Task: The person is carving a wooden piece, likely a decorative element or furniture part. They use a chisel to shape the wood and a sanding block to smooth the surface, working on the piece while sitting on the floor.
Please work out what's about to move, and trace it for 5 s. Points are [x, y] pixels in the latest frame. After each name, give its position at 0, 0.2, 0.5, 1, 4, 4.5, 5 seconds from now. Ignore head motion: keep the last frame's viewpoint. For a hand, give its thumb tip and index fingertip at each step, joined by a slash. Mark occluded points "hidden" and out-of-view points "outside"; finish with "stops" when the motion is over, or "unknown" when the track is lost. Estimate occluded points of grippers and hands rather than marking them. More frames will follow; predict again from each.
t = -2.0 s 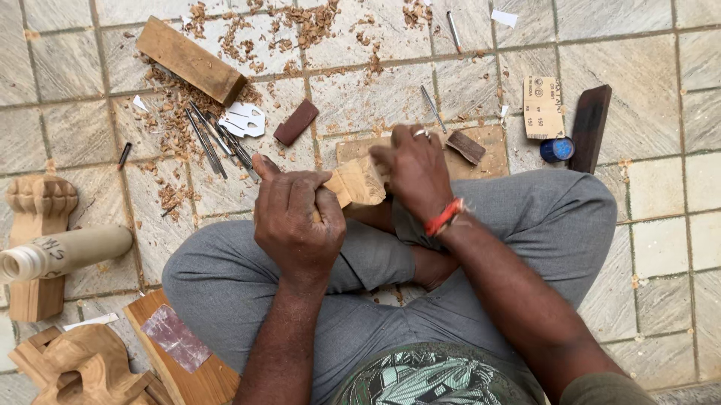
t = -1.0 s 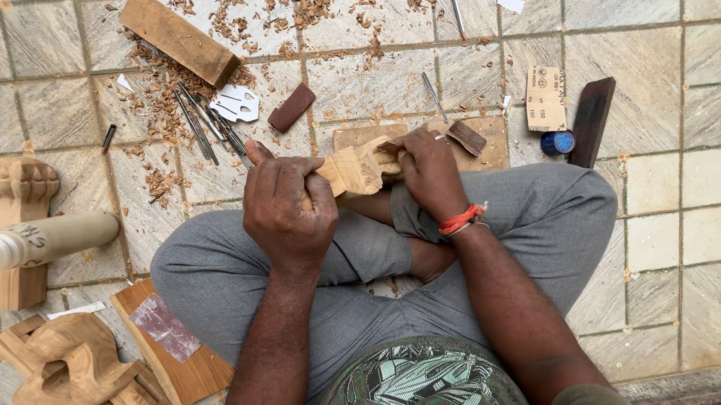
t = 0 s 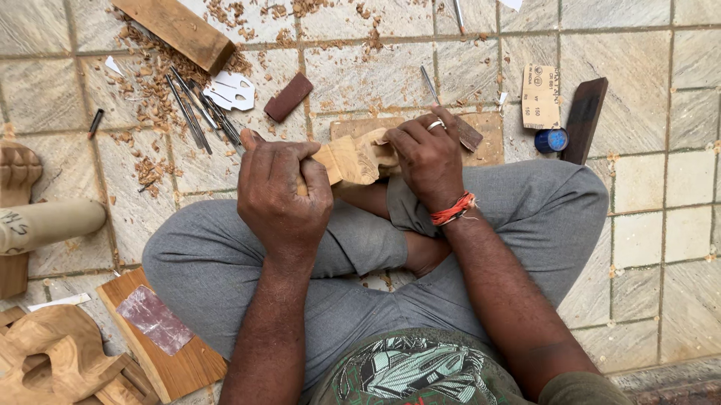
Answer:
carved wooden paw-foot leg: [338, 162] [336, 161] [337, 160] [333, 160] hidden [330, 102] [324, 107]
left hand: [302, 161]/[310, 155] [299, 160]/[308, 155] [299, 157]/[306, 149] [293, 146]/[298, 141] unknown
right hand: [401, 138]/[395, 138] [400, 141]/[397, 136] [384, 147]/[395, 144] [384, 151]/[397, 146] [388, 137]/[407, 144] [390, 134]/[412, 137] [399, 140]/[422, 144]

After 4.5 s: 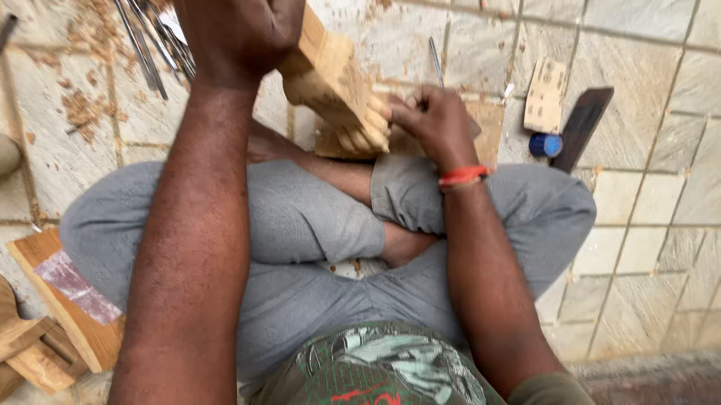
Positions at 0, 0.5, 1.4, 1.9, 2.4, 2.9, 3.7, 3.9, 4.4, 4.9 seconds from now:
small folded piece of reddish sandpaper: hidden hidden [372, 101] [370, 97] [375, 111] [369, 106] [369, 117] [369, 120] [369, 127] [371, 131]
left hand: outside/[254, 22] outside [328, 28]/[256, 12] [324, 24]/outside [321, 23]/outside [327, 26]/outside [328, 30]/[276, 1] [328, 26]/outside stops
right hand: [374, 110]/[396, 117] [382, 118]/[405, 126] [364, 108]/[377, 99] [358, 113]/[367, 106] [358, 116]/[364, 113] [360, 119]/[368, 113] [360, 128]/[366, 122] [359, 132]/[368, 125] [359, 139]/[371, 132] [359, 130]/[371, 135]

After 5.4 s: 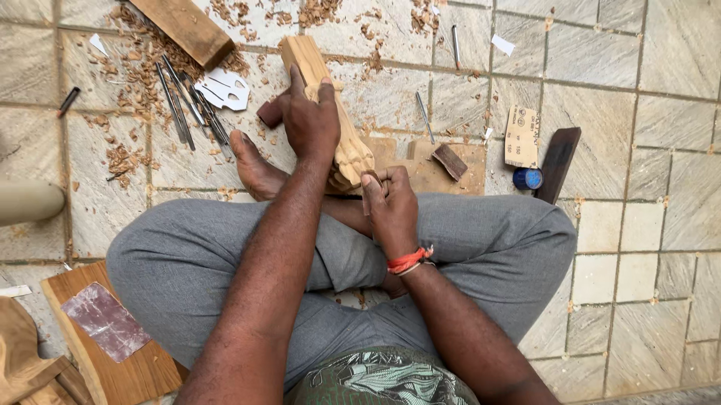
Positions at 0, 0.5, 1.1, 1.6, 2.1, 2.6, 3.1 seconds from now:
carved wooden paw-foot leg: [331, 110] [328, 106] [328, 110] [322, 110] [320, 115] [320, 100] [322, 104]
small folded piece of reddish sandpaper: [367, 196] [379, 180] [390, 161] [368, 181] [366, 180] [372, 153] [376, 181]
right hand: [365, 161]/[374, 169] [380, 156]/[386, 161] [392, 148]/[397, 152] [371, 150]/[378, 156] [371, 151]/[378, 160] [373, 147]/[378, 156] [377, 155]/[383, 162]

